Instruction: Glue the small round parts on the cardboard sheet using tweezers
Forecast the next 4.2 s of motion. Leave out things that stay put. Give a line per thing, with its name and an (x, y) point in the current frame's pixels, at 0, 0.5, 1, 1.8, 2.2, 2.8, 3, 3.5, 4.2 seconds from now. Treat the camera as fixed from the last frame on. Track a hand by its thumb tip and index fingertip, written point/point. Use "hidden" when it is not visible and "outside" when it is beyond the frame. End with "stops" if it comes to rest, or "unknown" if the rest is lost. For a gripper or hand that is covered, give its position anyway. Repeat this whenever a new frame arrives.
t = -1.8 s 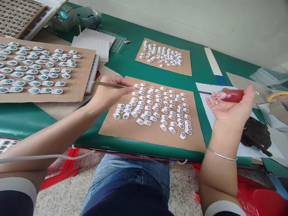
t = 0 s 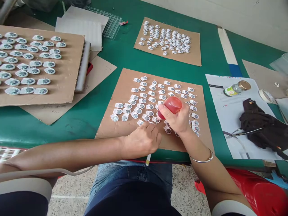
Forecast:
red glue squeeze bottle: (170, 107) (169, 107) (170, 105) (171, 103) (172, 104) (194, 103) (209, 127) (186, 128) (183, 127)
metal tweezers: (152, 145) (152, 145) (151, 145) (151, 144) (147, 134) (145, 120) (145, 118) stops
left hand: (157, 135)/(154, 137) (158, 135)/(154, 138) (156, 135)/(154, 137) (154, 134)/(153, 136) (152, 128)/(153, 131) (151, 122)/(155, 126) stops
right hand: (159, 106)/(165, 107) (158, 106)/(165, 107) (159, 105)/(164, 106) (162, 101)/(166, 106) (162, 102)/(167, 104) (177, 105)/(183, 103) (200, 122)/(211, 112) (177, 124)/(183, 120) (173, 123)/(180, 119)

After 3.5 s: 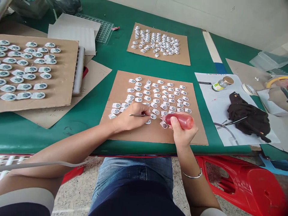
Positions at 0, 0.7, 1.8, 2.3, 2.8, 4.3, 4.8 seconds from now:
red glue squeeze bottle: (179, 121) (176, 120) (176, 122) (175, 122) (175, 123) (181, 99) (178, 102)
metal tweezers: (140, 115) (140, 116) (141, 114) (141, 114) (141, 114) (132, 128) (134, 129)
left hand: (148, 117)/(150, 120) (147, 117)/(151, 120) (147, 117)/(150, 120) (146, 117)/(150, 120) (145, 117)/(149, 120) (142, 126)/(144, 128) (142, 127)/(144, 129)
right hand: (171, 118)/(176, 115) (167, 117)/(173, 114) (166, 120)/(172, 117) (167, 120)/(172, 117) (165, 120)/(171, 117) (184, 92)/(176, 97) (177, 96)/(171, 99)

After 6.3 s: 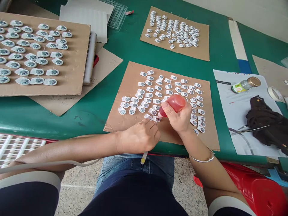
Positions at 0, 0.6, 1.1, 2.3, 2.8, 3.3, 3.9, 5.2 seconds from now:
red glue squeeze bottle: (172, 106) (174, 104) (176, 105) (189, 127) (186, 125) (186, 126) (185, 127) (182, 128)
metal tweezers: (148, 145) (148, 144) (144, 134) (145, 112) stops
left hand: (156, 134)/(152, 136) (155, 133)/(151, 136) (152, 127)/(151, 131) (152, 118)/(153, 121) stops
right hand: (162, 103)/(166, 105) (164, 102)/(167, 103) (164, 104)/(170, 103) (180, 124)/(185, 121) (175, 122)/(182, 119) (175, 123)/(182, 120) (175, 124)/(181, 121) (172, 125)/(178, 122)

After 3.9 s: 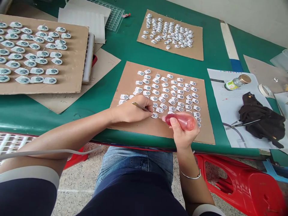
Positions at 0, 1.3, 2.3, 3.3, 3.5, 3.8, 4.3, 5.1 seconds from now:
red glue squeeze bottle: (180, 121) (178, 122) (183, 94) (175, 101) (174, 101) (170, 101) (161, 104) (161, 103)
metal tweezers: (143, 108) (143, 107) (127, 121) (129, 123) (129, 123) (132, 129) (137, 138) (137, 138)
left hand: (149, 113)/(150, 117) (149, 114)/(151, 116) (139, 118)/(141, 118) (139, 119)/(142, 120) (139, 119)/(142, 119) (140, 121)/(141, 125) (142, 128)/(141, 132) (142, 128)/(141, 131)
right hand: (171, 119)/(177, 116) (168, 120)/(174, 117) (183, 88)/(185, 84) (170, 98)/(170, 96) (169, 98)/(170, 97) (163, 99)/(165, 99) (150, 103)/(156, 102) (150, 102)/(156, 102)

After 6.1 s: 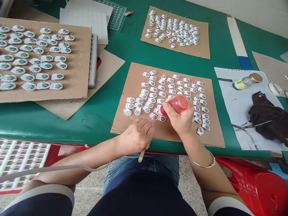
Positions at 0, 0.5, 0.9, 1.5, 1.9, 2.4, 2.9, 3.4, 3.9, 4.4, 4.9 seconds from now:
red glue squeeze bottle: (175, 106) (176, 108) (177, 109) (182, 125) (180, 124) (180, 125) (179, 126) (178, 126) (176, 126) (216, 113) (205, 91)
metal tweezers: (146, 142) (145, 140) (146, 122) (142, 106) (143, 107) (143, 106) (142, 106) (142, 105) (142, 106) (142, 106) (143, 113)
left hand: (151, 132)/(150, 135) (149, 131)/(149, 135) (150, 121)/(151, 124) (151, 116)/(150, 117) (150, 116)/(151, 117) (150, 116)/(150, 117) (150, 115)/(151, 117) (150, 115)/(151, 116) (150, 115)/(151, 116) (151, 117)/(151, 116) (152, 114)/(154, 116)
right hand: (164, 104)/(169, 104) (163, 106)/(171, 104) (164, 111)/(173, 107) (171, 121)/(178, 118) (169, 120)/(176, 117) (168, 121)/(175, 118) (168, 121)/(173, 118) (168, 121)/(173, 118) (166, 122)/(171, 119) (229, 107)/(213, 103) (207, 83)/(198, 85)

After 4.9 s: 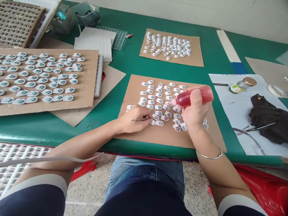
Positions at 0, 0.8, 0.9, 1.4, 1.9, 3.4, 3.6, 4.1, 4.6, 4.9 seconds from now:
red glue squeeze bottle: (194, 97) (178, 102) (173, 104) (170, 105) (169, 106) (171, 104) (171, 104) (172, 105) stops
metal tweezers: (141, 119) (144, 127) (145, 130) (148, 138) (148, 139) (148, 138) (147, 137) (143, 127) (142, 125) (142, 124)
left hand: (149, 120)/(152, 122) (150, 123)/(152, 126) (150, 125)/(150, 129) (152, 130)/(151, 132) (152, 129)/(150, 132) (151, 129)/(150, 133) (151, 129)/(149, 132) (151, 122)/(152, 126) stops
right hand: (193, 90)/(188, 92) (171, 100)/(174, 99) (165, 102)/(170, 101) (159, 104)/(165, 104) (159, 104)/(164, 104) (160, 104)/(167, 102) (161, 104)/(167, 102) (160, 105)/(167, 103) stops

